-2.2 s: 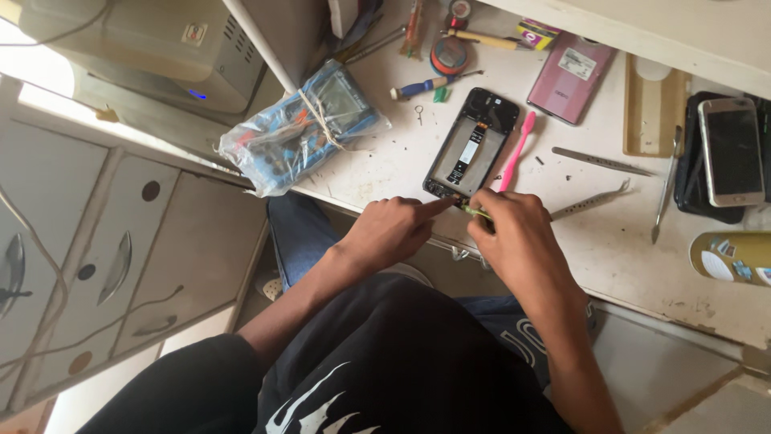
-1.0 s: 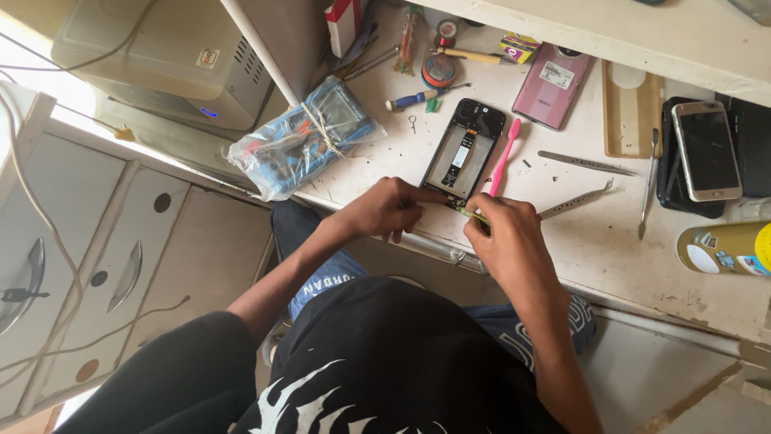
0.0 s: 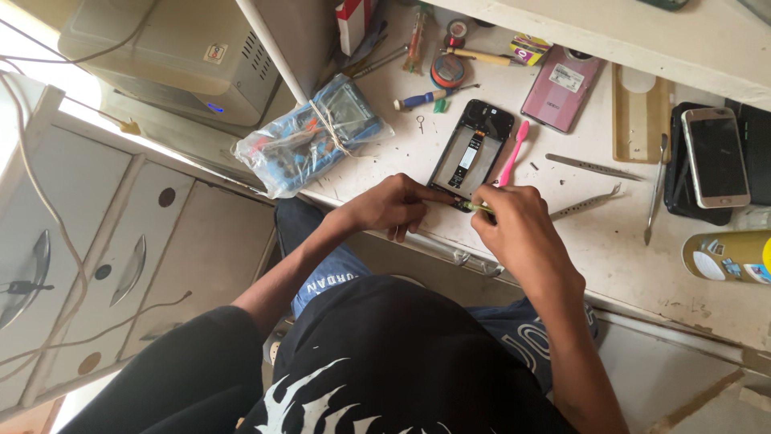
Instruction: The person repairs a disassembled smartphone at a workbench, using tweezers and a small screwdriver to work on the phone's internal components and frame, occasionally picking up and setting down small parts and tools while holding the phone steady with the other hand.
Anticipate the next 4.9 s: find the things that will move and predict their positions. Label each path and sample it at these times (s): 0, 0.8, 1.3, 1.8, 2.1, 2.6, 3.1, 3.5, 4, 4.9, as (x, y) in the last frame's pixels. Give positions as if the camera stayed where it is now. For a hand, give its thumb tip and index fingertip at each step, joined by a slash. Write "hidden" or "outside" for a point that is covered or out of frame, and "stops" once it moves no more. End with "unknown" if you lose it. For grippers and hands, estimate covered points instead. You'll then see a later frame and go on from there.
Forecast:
left hand: (417, 209)/(456, 199) (421, 226)/(451, 197) (425, 226)/(453, 196) (425, 228)/(453, 200) (427, 230)/(453, 202) (428, 227)/(451, 205) (428, 226)/(452, 206) (430, 219)/(441, 211) (430, 215)/(456, 199) (421, 213)/(438, 201)
right hand: (474, 213)/(478, 202) (477, 218)/(478, 202) (478, 217)/(477, 200) (474, 214)/(474, 195) (473, 200)/(482, 213) (459, 198)/(470, 190) (453, 193)/(459, 178) (455, 201)/(462, 188) (461, 182)/(463, 184) (454, 188)/(459, 186)

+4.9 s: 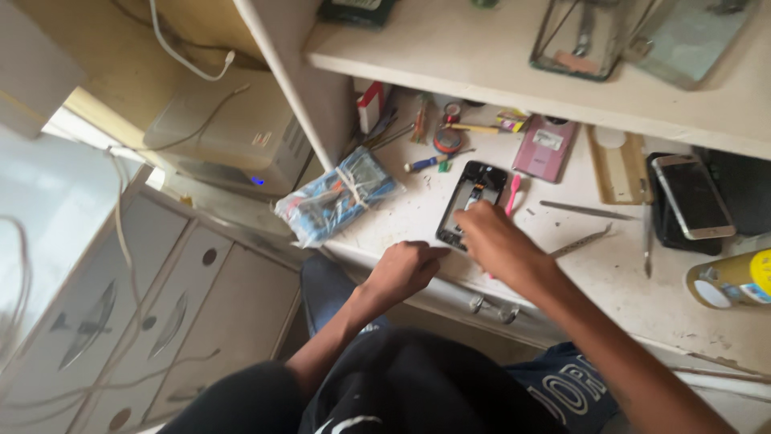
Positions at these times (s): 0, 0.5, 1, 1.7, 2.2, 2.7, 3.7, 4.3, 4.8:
left hand: (434, 262)/(450, 251) (434, 263)/(446, 251) (432, 260)/(440, 244) (434, 262)/(432, 228) (439, 259)/(434, 228) (438, 256)/(434, 228) (444, 253)/(436, 230) (447, 253)/(447, 226) (447, 252)/(449, 226)
right hand: (462, 236)/(467, 235) (461, 231)/(458, 230) (470, 238)/(461, 233) (454, 246)/(447, 235) (462, 245)/(454, 230) (460, 240)/(478, 246) (476, 244)/(472, 249) (470, 240)/(485, 253) (477, 234)/(469, 231)

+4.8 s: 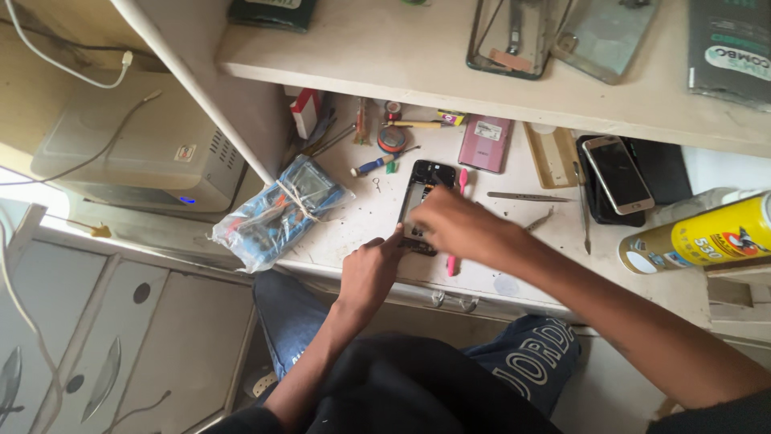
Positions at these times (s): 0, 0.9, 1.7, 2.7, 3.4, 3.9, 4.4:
small lime-green handled precision tool: hidden (512, 283) (462, 252) (450, 245) (447, 245) (443, 243) hidden
left hand: (404, 251)/(403, 224) (408, 263)/(417, 252) (406, 276)/(412, 263) (406, 280)/(413, 263) (405, 280)/(412, 264) (406, 279)/(413, 263) (411, 268)/(412, 242)
right hand: (431, 231)/(423, 229) (518, 288)/(515, 284) (450, 257)/(450, 248) (437, 250)/(442, 247) (437, 249)/(443, 245) (434, 250)/(438, 246) (425, 242)/(422, 237)

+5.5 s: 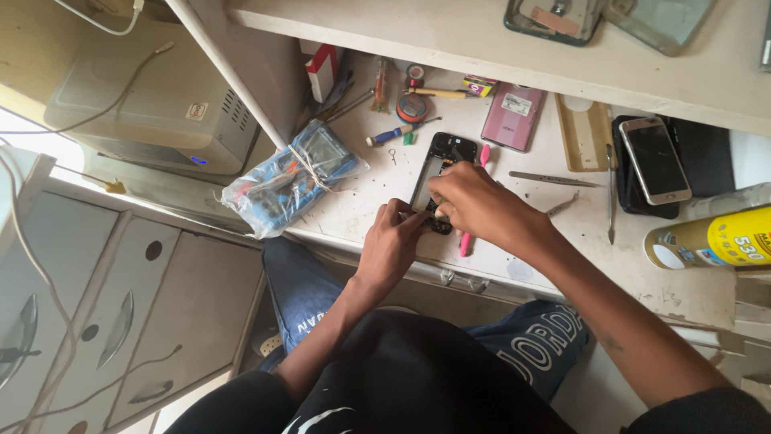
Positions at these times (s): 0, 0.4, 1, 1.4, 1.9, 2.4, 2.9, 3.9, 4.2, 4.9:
right hand: (438, 210)/(446, 204) (429, 206)/(439, 204) (440, 212)/(440, 209) (449, 226)/(446, 227) (440, 221)/(438, 214) (443, 223)/(437, 212) (437, 219)/(442, 216) (459, 221)/(455, 217) (441, 222)/(439, 218) (449, 230)/(446, 223)

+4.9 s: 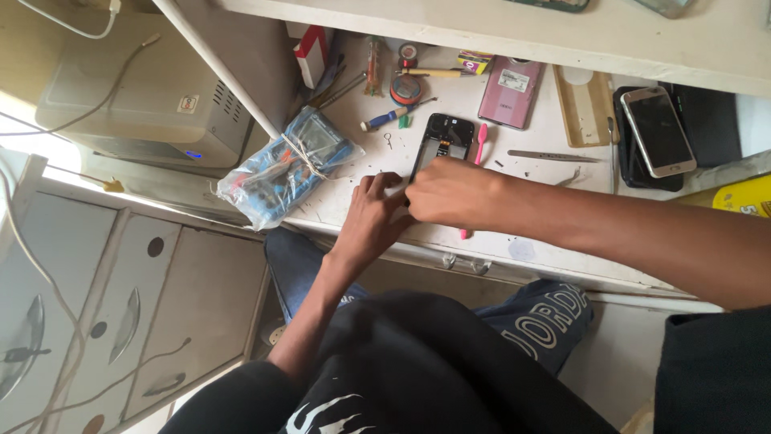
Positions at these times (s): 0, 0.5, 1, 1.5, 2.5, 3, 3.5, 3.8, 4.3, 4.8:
small lime-green handled precision tool: hidden hidden hidden hidden hidden hidden (478, 263) (464, 312) (452, 317) (452, 314)
left hand: (413, 217)/(416, 192) (418, 202)/(419, 190) (428, 209)/(426, 204) (422, 210)/(422, 205) (421, 210)/(422, 201) (416, 213)/(417, 205) (407, 229)/(414, 206) (410, 244)/(417, 216) (439, 248)/(438, 206) (439, 243)/(437, 205)
right hand: (449, 213)/(446, 206) (442, 208)/(447, 210) (454, 197)/(452, 195) (447, 207)/(439, 205) (438, 206)/(439, 199) (430, 206)/(434, 203) (493, 270)/(490, 282) (474, 318)/(472, 334) (457, 323)/(452, 332) (459, 322)/(453, 330)

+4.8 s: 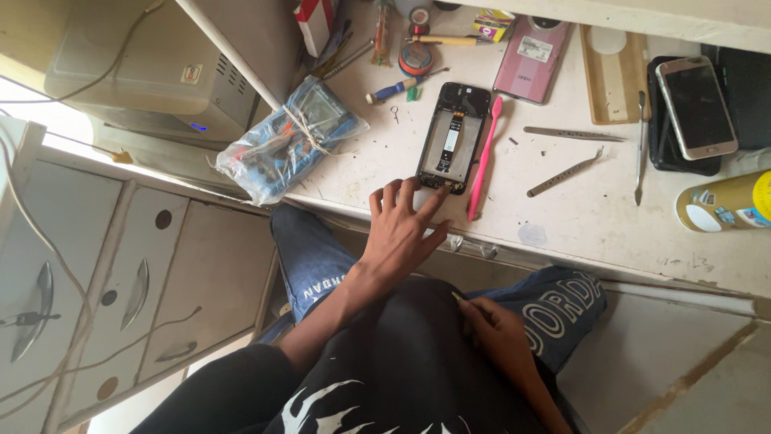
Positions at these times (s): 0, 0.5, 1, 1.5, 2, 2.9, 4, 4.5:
small lime-green handled precision tool: (458, 298) (467, 294) (513, 248) (531, 202) (518, 205) (515, 198) stops
left hand: (446, 224)/(446, 185) (435, 217)/(439, 181) (424, 213)/(431, 176) (427, 197)/(428, 173) (421, 211)/(421, 183) (441, 248)/(440, 202) (439, 248)/(435, 199) (433, 249)/(434, 200)
right hand: (464, 306)/(458, 314) (470, 308)/(466, 303) (502, 263)/(512, 253) (528, 222)/(536, 192) (517, 222)/(523, 190) (514, 216)/(522, 188) stops

